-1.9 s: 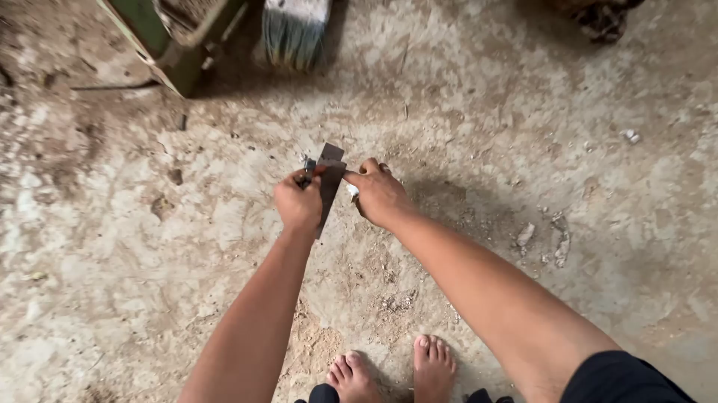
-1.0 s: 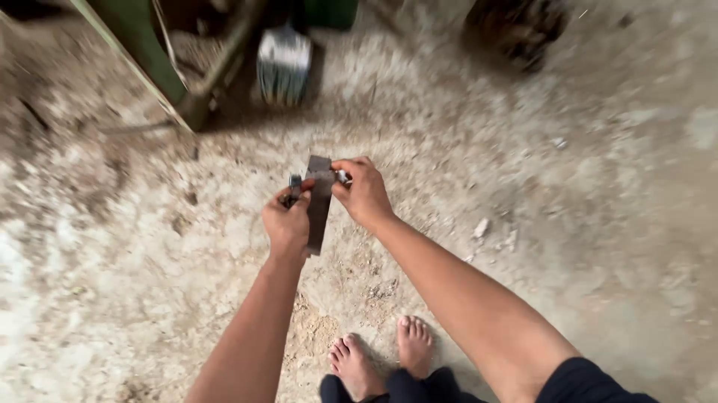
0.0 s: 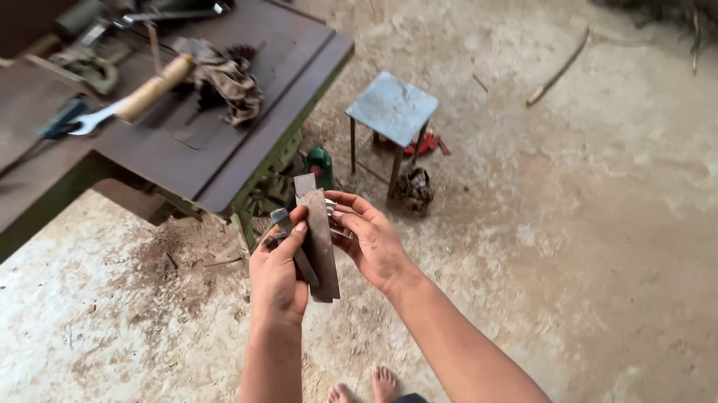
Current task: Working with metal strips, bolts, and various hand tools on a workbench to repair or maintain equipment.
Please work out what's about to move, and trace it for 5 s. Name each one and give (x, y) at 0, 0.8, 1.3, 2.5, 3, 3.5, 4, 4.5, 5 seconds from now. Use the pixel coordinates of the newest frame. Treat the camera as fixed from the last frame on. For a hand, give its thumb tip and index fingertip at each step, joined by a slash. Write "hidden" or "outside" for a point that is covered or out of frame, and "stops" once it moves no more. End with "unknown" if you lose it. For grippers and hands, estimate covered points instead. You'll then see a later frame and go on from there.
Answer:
bunch of flat metal strips and bolts: (316, 238) (150, 303) outside outside outside hidden hidden hidden hidden
small white fitting: (331, 208) (166, 245) outside outside outside hidden hidden hidden hidden
left hand: (300, 225)/(300, 210) (92, 304)/(92, 274) outside outside outside unknown
right hand: (338, 213)/(329, 196) (168, 247)/(156, 228) outside outside outside unknown

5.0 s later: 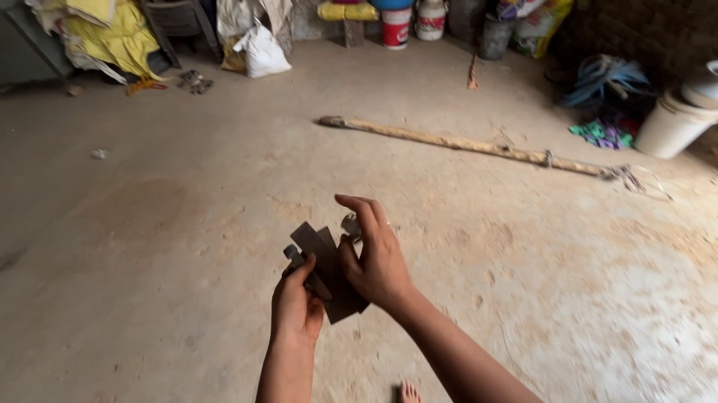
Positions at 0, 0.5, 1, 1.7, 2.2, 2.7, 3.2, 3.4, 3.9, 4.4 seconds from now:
bunch of flat metal strips and bolts: (329, 272) (319, 206) (296, 149) (267, 80) (274, 40) (272, 27) (266, 4) (273, 2) outside outside
small white fitting: (351, 226) (324, 184) (300, 127) (276, 77) (283, 30) (281, 15) outside outside outside outside
left hand: (309, 255)/(313, 252) (302, 199)/(308, 195) (277, 144)/(275, 139) (253, 69)/(256, 67) (251, 29)/(257, 35) (257, 19)/(257, 21) outside outside outside outside
right hand: (350, 241)/(341, 198) (330, 204)/(311, 159) (300, 136)/(287, 122) (274, 65)/(269, 70) (272, 30)/(270, 30) (273, 16)/(271, 17) outside outside outside outside

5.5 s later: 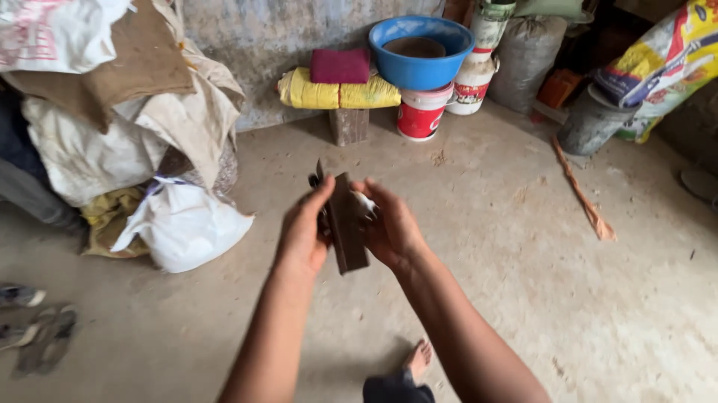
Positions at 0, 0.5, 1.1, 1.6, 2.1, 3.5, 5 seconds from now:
bunch of flat metal strips and bolts: (344, 222) (470, 141) (595, 92) (613, 56) (618, 25) outside (555, 67)
small white fitting: (363, 204) (497, 124) (570, 70) (610, 41) (622, 13) outside hidden
left hand: (325, 179)/(337, 185) (468, 124)/(459, 112) (574, 80)/(587, 81) (603, 29)/(611, 33) outside/(615, 9) outside (554, 59)/(548, 70)
right hand: (372, 182)/(354, 187) (508, 126)/(492, 110) (597, 84)/(604, 37) (623, 40)/(615, 43) (632, 5)/(612, 13) outside (557, 55)/(552, 58)

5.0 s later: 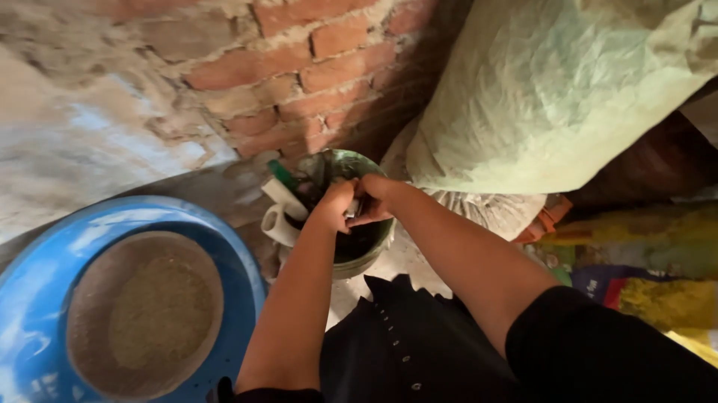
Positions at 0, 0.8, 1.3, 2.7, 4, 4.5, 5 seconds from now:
left hand: (357, 177)/(352, 185) (233, 185)/(241, 170) outside unknown
right hand: (353, 192)/(342, 193) (236, 161)/(221, 180) outside unknown

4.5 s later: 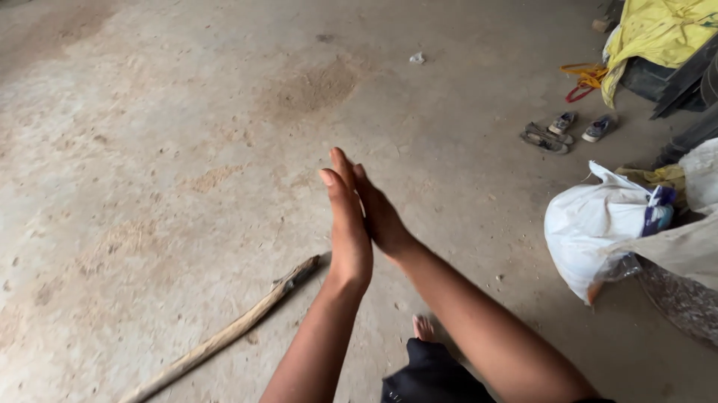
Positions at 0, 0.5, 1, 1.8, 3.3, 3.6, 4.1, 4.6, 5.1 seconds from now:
left hand: (325, 178)/(334, 149) (342, 81)/(339, 76) (313, 13)/(303, 14) outside outside outside outside outside outside
right hand: (357, 170)/(338, 157) (352, 69)/(341, 85) (314, 14)/(304, 22) outside outside outside outside outside outside

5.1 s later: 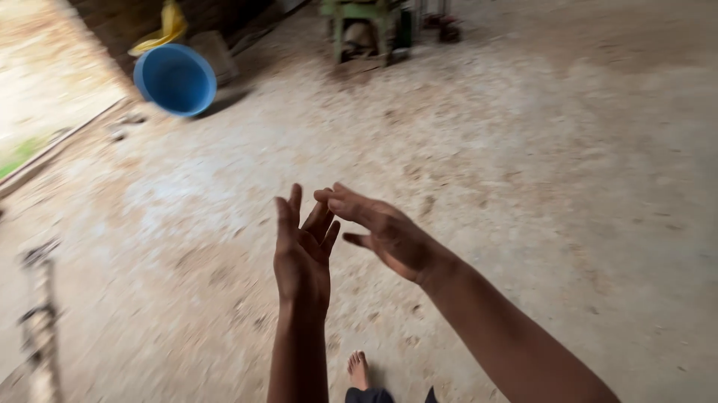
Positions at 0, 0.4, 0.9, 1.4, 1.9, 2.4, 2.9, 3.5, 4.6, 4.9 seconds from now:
left hand: (276, 206)/(299, 186) (405, 143)/(397, 121) (518, 125)/(508, 105) (556, 96)/(542, 90) (489, 51)/(480, 43) (454, 14)/(451, 10) outside outside outside outside
right hand: (342, 201)/(319, 195) (433, 136)/(412, 111) (551, 115)/(527, 92) (630, 78)/(587, 60) (527, 40)/(514, 27) (477, 4)/(458, 0) outside outside outside outside

